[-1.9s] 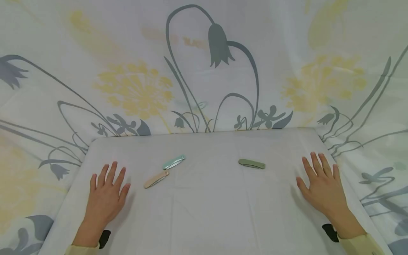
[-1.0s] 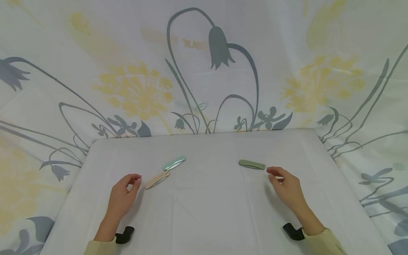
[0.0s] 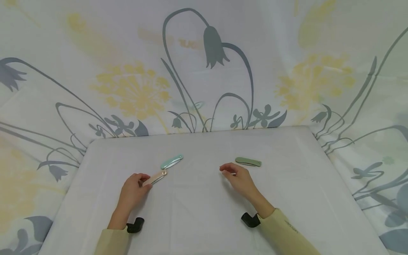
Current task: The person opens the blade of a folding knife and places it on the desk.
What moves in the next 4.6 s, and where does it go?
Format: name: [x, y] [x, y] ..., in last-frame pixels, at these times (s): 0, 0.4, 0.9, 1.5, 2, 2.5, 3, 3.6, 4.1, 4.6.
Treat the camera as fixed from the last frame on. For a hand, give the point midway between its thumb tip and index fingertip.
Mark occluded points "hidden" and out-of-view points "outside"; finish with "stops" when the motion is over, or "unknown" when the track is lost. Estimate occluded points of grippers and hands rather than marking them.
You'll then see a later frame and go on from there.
pink folding knife: [154, 178] [155, 179] [160, 180] [185, 179] [195, 178] [199, 175] [200, 176] [203, 170] [204, 169] [200, 167]
left hand: [153, 181] [152, 182] [157, 181] [181, 181] [191, 179] [194, 175] [196, 176] [200, 171] [202, 170] [198, 169]
right hand: [224, 170] [219, 171] [213, 172] [206, 174] [208, 171] [211, 171] [212, 170] [204, 172] [207, 172] [208, 172]

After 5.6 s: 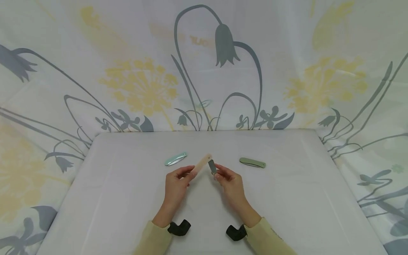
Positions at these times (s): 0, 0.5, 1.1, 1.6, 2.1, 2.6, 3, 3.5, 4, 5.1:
pink folding knife: [201, 164] [199, 175] [203, 195] [205, 187] [206, 185] [207, 187] stops
left hand: [197, 169] [193, 177] [195, 192] [196, 184] [194, 183] [195, 184] [188, 177] [172, 162] [170, 160] [176, 162]
right hand: [216, 170] [220, 178] [226, 190] [228, 185] [230, 183] [229, 185] [225, 178] [207, 162] [191, 154] [194, 156]

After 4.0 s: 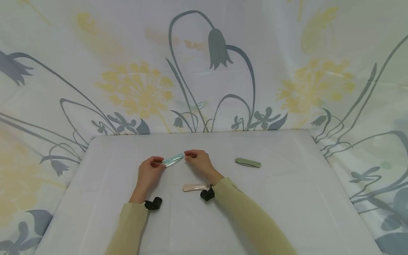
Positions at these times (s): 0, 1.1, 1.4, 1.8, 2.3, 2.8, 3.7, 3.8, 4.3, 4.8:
mint blue folding knife: [173, 160] [179, 162] [186, 164] [194, 170] [204, 182] [205, 182] [209, 174] [209, 174] [204, 173] [203, 167]
left hand: [166, 162] [172, 164] [179, 165] [187, 171] [199, 183] [201, 183] [205, 177] [204, 177] [199, 176] [198, 172]
right hand: [187, 156] [191, 157] [197, 159] [206, 165] [216, 177] [217, 177] [210, 177] [210, 177] [214, 181] [213, 177]

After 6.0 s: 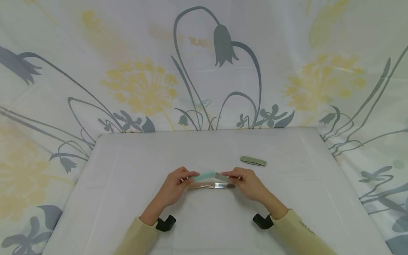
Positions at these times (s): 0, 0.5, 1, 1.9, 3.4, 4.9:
left hand: [198, 177] [199, 181] [197, 173] [194, 178] [217, 157] [245, 165]
right hand: [227, 177] [228, 181] [230, 175] [230, 176] [267, 159] [262, 165]

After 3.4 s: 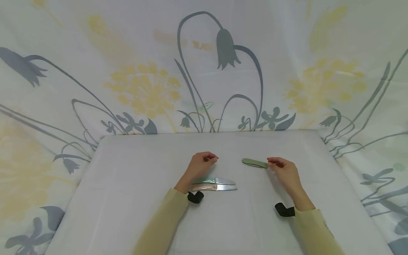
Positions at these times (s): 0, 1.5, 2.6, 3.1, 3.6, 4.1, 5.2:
olive green folding knife: [255, 163] [254, 167] [230, 183] [222, 178] [222, 176] [220, 175] [215, 170]
left hand: [218, 159] [247, 166] [224, 184] [216, 183] [218, 182] [215, 181] [211, 177]
right hand: [269, 161] [263, 166] [239, 178] [226, 182] [223, 181] stops

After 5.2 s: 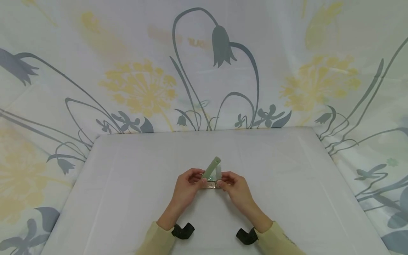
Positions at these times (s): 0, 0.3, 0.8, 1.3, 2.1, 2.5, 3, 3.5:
olive green folding knife: [212, 168] [208, 168] [208, 173] [208, 184] [209, 185] [207, 174] stops
left hand: [208, 176] [204, 175] [201, 178] [199, 187] [198, 184] [193, 171] stops
right hand: [219, 179] [224, 175] [229, 177] [231, 184] [233, 183] [230, 176] [229, 171] [229, 171]

